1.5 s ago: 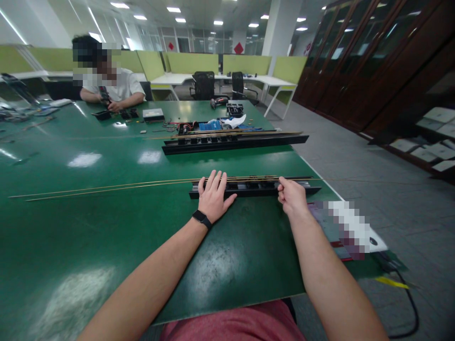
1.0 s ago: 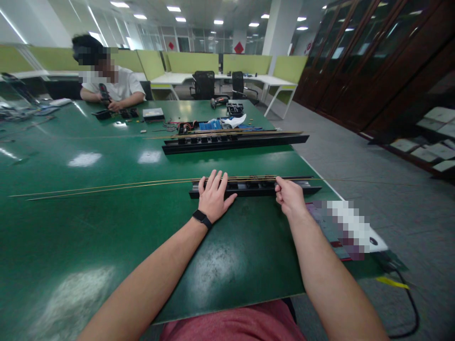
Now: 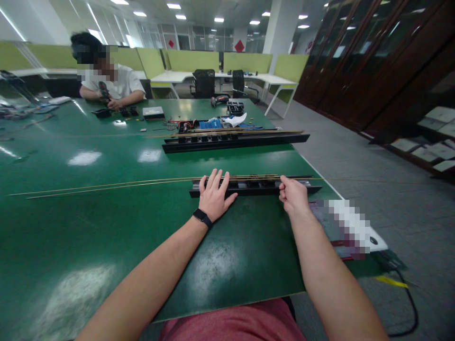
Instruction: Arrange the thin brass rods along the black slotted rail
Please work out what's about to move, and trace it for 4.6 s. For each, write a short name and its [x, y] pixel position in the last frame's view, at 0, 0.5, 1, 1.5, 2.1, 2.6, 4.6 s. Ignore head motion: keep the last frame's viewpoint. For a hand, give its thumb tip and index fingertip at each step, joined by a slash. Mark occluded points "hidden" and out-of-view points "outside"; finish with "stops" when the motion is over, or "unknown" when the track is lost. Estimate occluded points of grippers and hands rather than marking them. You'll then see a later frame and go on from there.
left hand: [235, 193]/[229, 174] [235, 194]/[230, 175] [236, 195]/[234, 177] [236, 195]/[236, 179] [236, 196]/[236, 179] [240, 196]/[238, 179] [259, 196]/[258, 176]

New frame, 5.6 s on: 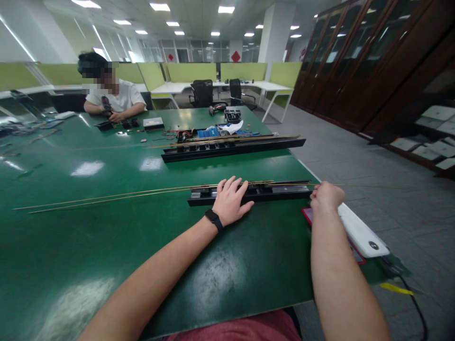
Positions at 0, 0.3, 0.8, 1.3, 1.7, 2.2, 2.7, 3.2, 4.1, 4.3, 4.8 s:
thin brass rod: [318, 184] [319, 182] [309, 179] [273, 153] [237, 164] [228, 172] [227, 171] [224, 174] stops
left hand: [252, 203]/[249, 184] [252, 200]/[248, 180] [256, 189]/[256, 179] [211, 167]/[210, 169] [184, 168]/[179, 172] [173, 178]/[169, 179] [178, 173]/[173, 175] [221, 188]/[214, 179] [232, 195]/[222, 190] stops
right hand: [318, 186]/[322, 185] [319, 184]/[324, 184] [275, 173]/[279, 180] [266, 176]/[267, 181] [264, 179]/[265, 183] [263, 180]/[264, 184] [267, 179]/[268, 183] [277, 181]/[279, 184] [275, 181]/[277, 187] stops

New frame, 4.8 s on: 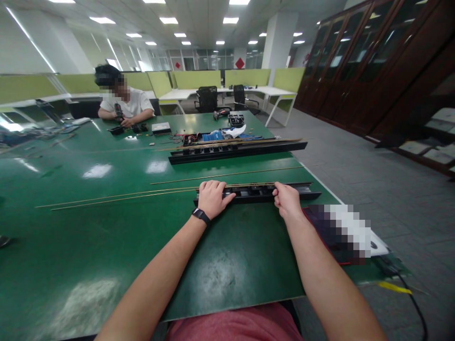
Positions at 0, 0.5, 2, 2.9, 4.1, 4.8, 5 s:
left hand: [234, 194]/[226, 188] [235, 198]/[225, 182] [235, 199]/[236, 186] [233, 196]/[229, 183] stops

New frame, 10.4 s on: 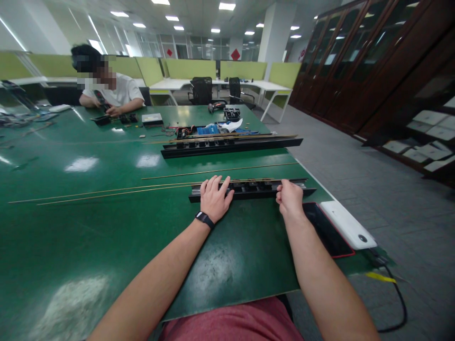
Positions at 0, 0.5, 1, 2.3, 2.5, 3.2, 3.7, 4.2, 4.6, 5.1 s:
right hand: [281, 181]/[284, 186] [314, 207]/[318, 208] [325, 221]/[326, 221] [303, 228]/[324, 230] [304, 229]/[325, 233] [307, 231]/[325, 231] [320, 248]/[331, 232] [312, 242]/[320, 224] [316, 241]/[327, 221] [318, 245]/[331, 227]

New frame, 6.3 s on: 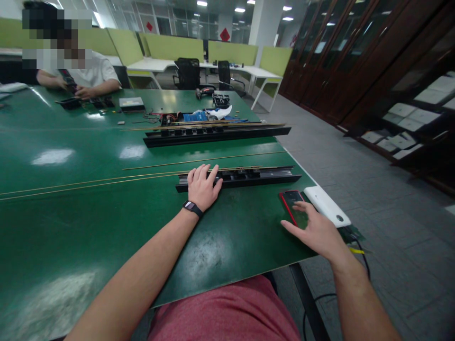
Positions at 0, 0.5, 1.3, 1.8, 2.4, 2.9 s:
right hand: [285, 221]/[295, 204] [284, 220]/[294, 203] [292, 220]/[304, 205] [295, 221]/[309, 207] [295, 223]/[309, 211] [293, 219]/[312, 208]

